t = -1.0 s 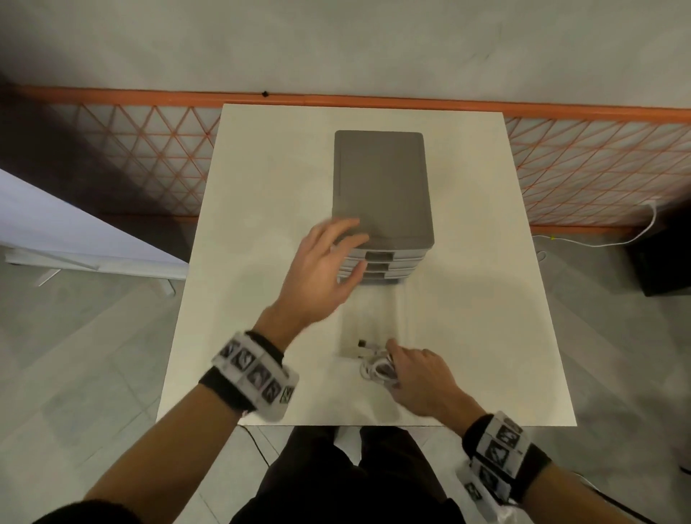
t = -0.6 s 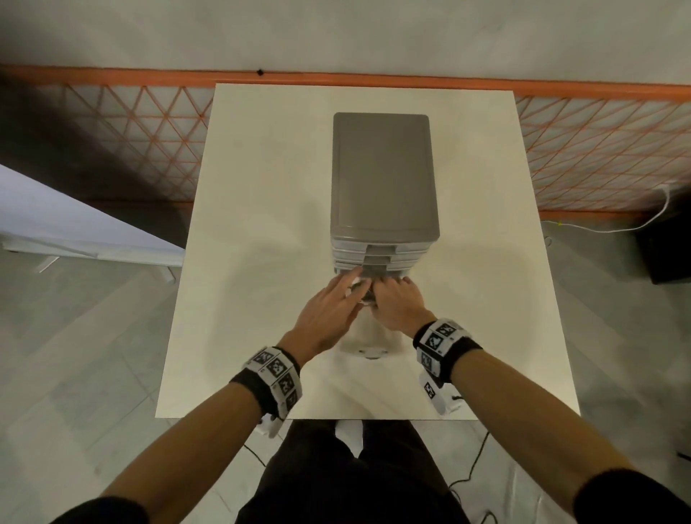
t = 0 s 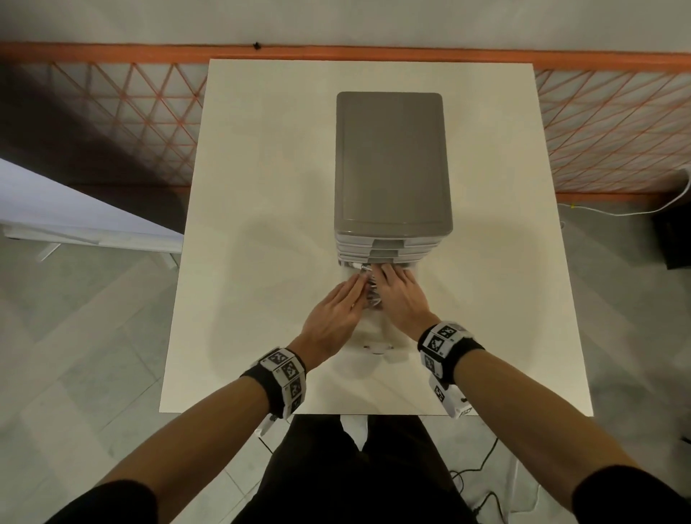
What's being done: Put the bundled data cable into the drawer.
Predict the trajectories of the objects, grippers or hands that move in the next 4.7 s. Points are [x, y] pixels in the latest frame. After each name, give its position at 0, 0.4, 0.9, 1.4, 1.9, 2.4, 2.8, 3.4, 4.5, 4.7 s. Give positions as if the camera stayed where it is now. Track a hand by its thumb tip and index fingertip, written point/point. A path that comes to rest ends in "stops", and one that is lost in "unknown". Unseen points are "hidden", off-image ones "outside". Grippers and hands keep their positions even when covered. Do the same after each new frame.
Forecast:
bundled white data cable: [374, 286] [372, 288] [377, 284] [378, 284] [384, 279] [385, 277] [379, 277] [386, 279] [387, 282] [378, 283]
left hand: [341, 319]/[365, 285] [351, 316]/[362, 281] [355, 319]/[360, 287] [367, 311]/[364, 280] [363, 307]/[373, 279] [361, 301]/[370, 268] [363, 292]/[374, 273] [361, 294]/[371, 269] [369, 287]/[369, 274] [367, 254]/[368, 239]
right hand: [379, 300]/[374, 270] [362, 311]/[378, 269] [388, 301]/[391, 275] [401, 299]/[390, 268] [393, 291]/[391, 275] [414, 287]/[400, 275] [395, 299]/[396, 272] [396, 334]/[394, 326] [379, 351]/[371, 360] [378, 349]/[374, 364]

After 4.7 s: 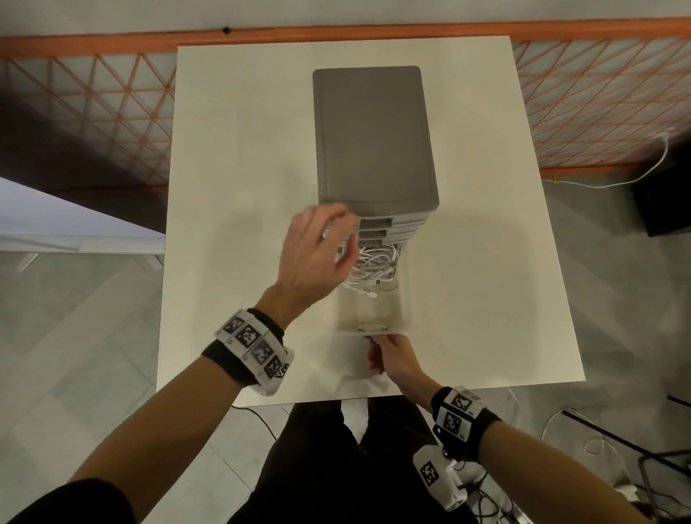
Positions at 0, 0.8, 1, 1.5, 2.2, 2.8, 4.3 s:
clear plastic drawer: [373, 297] [372, 276] [370, 268] [370, 268] [370, 268] [370, 268] [371, 248]
left hand: [354, 236]/[354, 220] [356, 209]/[357, 187] [355, 210]/[356, 188] [341, 241]/[338, 229] [367, 295]/[358, 260] [364, 299]/[359, 260] [346, 214]/[343, 179]
right hand: [373, 332]/[369, 347] [375, 300]/[370, 312] [374, 290]/[370, 298] [385, 293]/[390, 302] [371, 297]/[372, 264] [380, 293]/[377, 256] [370, 254]/[358, 256]

